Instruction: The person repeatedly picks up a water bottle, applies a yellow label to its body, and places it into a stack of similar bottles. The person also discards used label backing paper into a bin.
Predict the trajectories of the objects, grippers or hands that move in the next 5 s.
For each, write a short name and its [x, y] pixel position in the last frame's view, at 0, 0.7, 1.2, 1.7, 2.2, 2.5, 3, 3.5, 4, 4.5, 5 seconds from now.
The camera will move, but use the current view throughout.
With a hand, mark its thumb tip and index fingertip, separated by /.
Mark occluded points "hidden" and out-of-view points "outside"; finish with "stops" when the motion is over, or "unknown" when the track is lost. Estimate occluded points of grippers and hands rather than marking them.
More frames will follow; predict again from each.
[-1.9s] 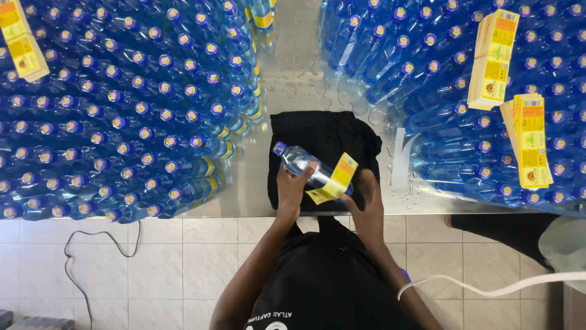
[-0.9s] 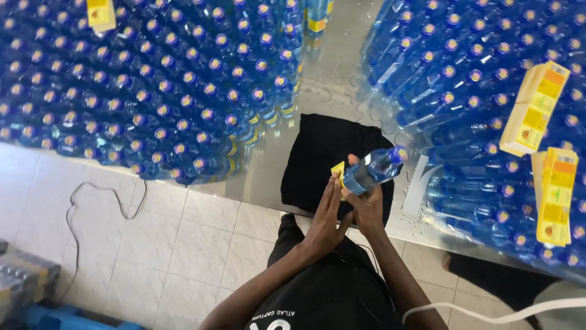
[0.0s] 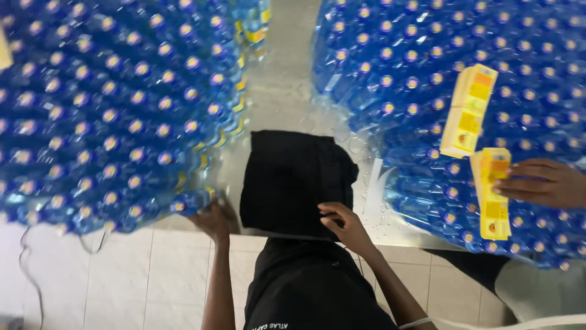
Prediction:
black cloth: [295, 183] [282, 177] stops
bunch of blue water bottles: [362, 78] [362, 78] [346, 63] [340, 94] [343, 123] [351, 136] [354, 150] [361, 124] [361, 121] [365, 116] [368, 113]
left hand: [216, 197]/[189, 203] [283, 68]/[277, 56] outside [354, 27]/[357, 12] [329, 60]/[339, 53] [325, 86]/[330, 73] [315, 67]/[319, 58] outside outside outside outside/[392, 11]
right hand: [322, 225]/[320, 210] [270, 173]/[276, 148] [344, 224]/[330, 215] [364, 214]/[364, 208] [308, 175]/[362, 164] [327, 165]/[373, 164] [325, 207]/[353, 209] [300, 197]/[317, 174] [306, 194]/[323, 178] [332, 197]/[338, 184] [328, 196]/[334, 180]

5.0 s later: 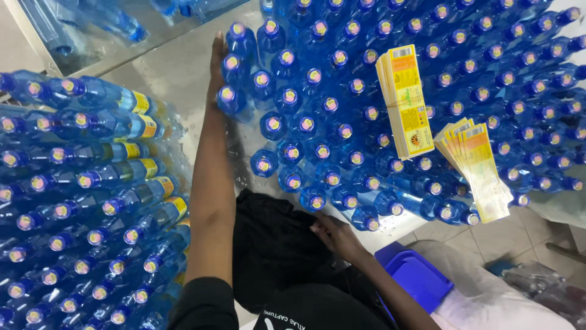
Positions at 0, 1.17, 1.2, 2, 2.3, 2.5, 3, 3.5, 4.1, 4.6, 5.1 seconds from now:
black cloth: [277, 243] [277, 243] [277, 243] [277, 243] [277, 243] [277, 243] [257, 250] stops
bunch of blue water bottles: [305, 142] [316, 163] [316, 168] [341, 175] [341, 171] [340, 168] [337, 162] stops
blue water bottle: hidden hidden hidden hidden hidden hidden hidden hidden hidden [350, 256] [320, 274]
yellow label: hidden hidden hidden hidden hidden hidden [481, 189] [473, 171] [435, 223] [281, 303] [267, 322]
left hand: [221, 39]/[259, 38] [265, 191]/[251, 158] [280, 212]/[247, 160] [292, 222]/[295, 202] [312, 243]/[300, 221] [316, 241]/[295, 224] [306, 277]/[263, 275] [303, 284]/[273, 266] [292, 306]/[288, 283] [268, 316]/[269, 298] outside/[252, 317]
right hand: [316, 235]/[313, 217] [308, 241]/[317, 213] [309, 242]/[318, 214] [336, 254]/[351, 239] [356, 249]/[363, 240] [369, 257]/[363, 246] [477, 210]/[478, 198] [481, 195]/[479, 189] [451, 240]/[450, 240] [357, 276]/[367, 256] [303, 283]/[310, 263]

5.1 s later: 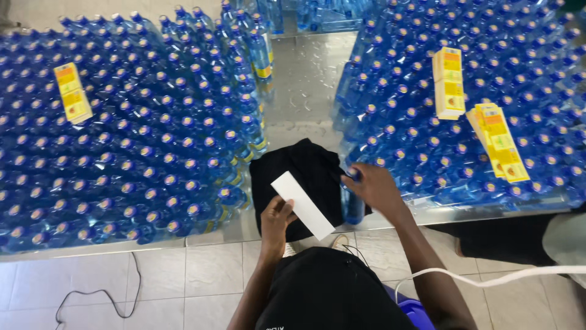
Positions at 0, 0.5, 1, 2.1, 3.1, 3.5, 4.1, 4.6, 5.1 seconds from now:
blue water bottle: [353, 197] [291, 183] stops
yellow label: [303, 205] [289, 207] [309, 199] [331, 196] [304, 183] [324, 183] [316, 177] [293, 184] [297, 190]
left hand: [294, 206]/[293, 199] [276, 205]/[279, 206] [298, 196]/[289, 182] [323, 188]/[328, 189] [299, 187]/[301, 185] [308, 218]/[310, 210] [296, 176]/[298, 175] [324, 191]/[323, 184] [325, 194]/[324, 186]
right hand: [344, 182]/[352, 173] [291, 160]/[293, 161] [321, 188]/[318, 188] [331, 192]/[330, 192] [306, 192]/[305, 189] [345, 174]/[347, 170] [348, 177]/[334, 176] [325, 181]/[312, 187] [332, 179]/[324, 185]

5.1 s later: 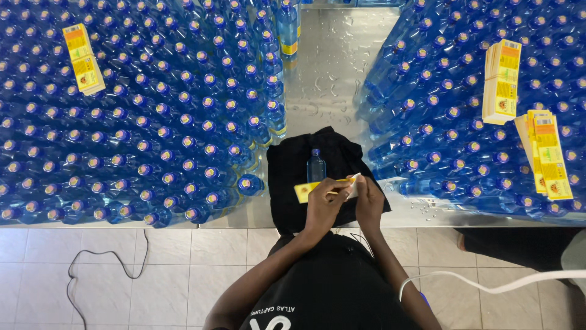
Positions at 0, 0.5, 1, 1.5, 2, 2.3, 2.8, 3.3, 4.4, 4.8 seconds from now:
yellow label: [320, 187] [336, 169] [327, 164] [322, 200] [314, 202] [324, 205] [319, 206] [319, 206] [327, 200] [337, 191]
white backing paper strip: [353, 185] [389, 198] stops
left hand: [351, 195]/[351, 187] [300, 191]/[293, 171] [313, 220]/[316, 197] [309, 211]/[308, 195] [304, 206]/[302, 205] [312, 206]/[310, 210] [308, 207]/[302, 210] [307, 206]/[301, 210] [301, 198]/[311, 203] [327, 183]/[310, 172]
right hand: [359, 179]/[348, 184] [423, 219]/[411, 221] [381, 202]/[373, 197] [326, 219]/[324, 215] [367, 203]/[345, 208] [336, 212]/[334, 214] [330, 212]/[333, 213] [330, 211]/[332, 212] [329, 212]/[349, 199] [352, 211]/[382, 187]

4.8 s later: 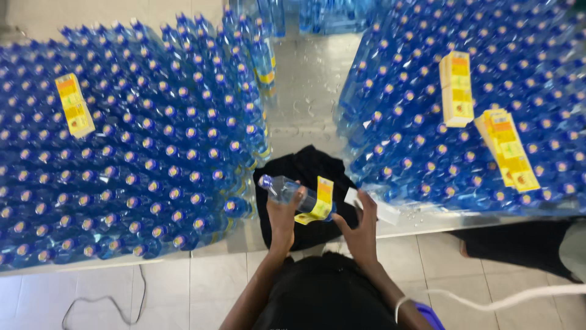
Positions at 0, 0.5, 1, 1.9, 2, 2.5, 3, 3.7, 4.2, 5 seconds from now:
blue water bottle: [296, 195] [326, 188] [337, 165] [273, 85] [264, 74] stops
yellow label: [320, 204] [337, 202] [314, 191] [279, 111] [278, 110] [273, 101] [268, 92] stops
blue water bottle: hidden hidden hidden hidden hidden [363, 173] [385, 176] [320, 196] [303, 176] [303, 176]
yellow label: hidden hidden hidden hidden hidden hidden [499, 138] [382, 179] [337, 186] [340, 187]
left hand: [306, 195]/[290, 187] [347, 196]/[325, 177] [330, 220]/[316, 195] [305, 213]/[283, 187] [301, 212]/[283, 189] [381, 199]/[369, 176] [384, 193]/[377, 169] [314, 194]/[296, 179] [317, 191]/[318, 185] [337, 194]/[339, 185]
right hand: [335, 220]/[361, 195] [327, 220]/[335, 180] [316, 203]/[317, 175] [262, 96]/[272, 78] [248, 85]/[262, 65] [457, 132]/[457, 122] [500, 166]/[504, 161] [396, 189]/[396, 182] [349, 194]/[352, 189] [343, 200]/[346, 182]

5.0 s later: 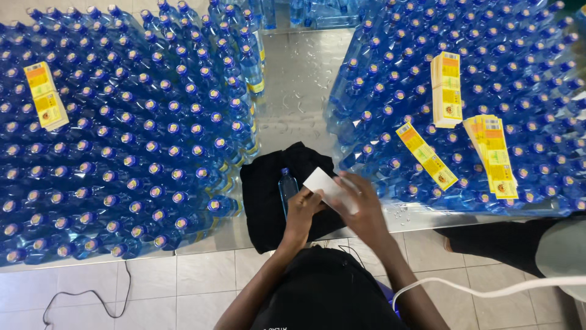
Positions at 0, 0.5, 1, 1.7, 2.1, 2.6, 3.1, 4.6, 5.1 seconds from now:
yellow label: [328, 189] [326, 196] [331, 198] [331, 201] [291, 202] [314, 193] [324, 205] [306, 183] [322, 195]
white backing paper strip: hidden hidden hidden hidden hidden hidden hidden [336, 187] [433, 222]
left hand: [325, 196]/[328, 187] [316, 201]/[317, 195] [320, 197]/[322, 191] [324, 195]/[326, 192] [283, 179]/[273, 164] [308, 197]/[305, 187] [315, 200]/[319, 197] [310, 185]/[317, 175] [318, 190]/[326, 189]
right hand: [331, 203]/[335, 184] [321, 209]/[326, 185] [328, 203]/[332, 190] [335, 192]/[333, 190] [348, 214]/[348, 205] [330, 195]/[327, 193] [324, 203]/[320, 202] [353, 198]/[351, 196] [467, 240]/[466, 238]

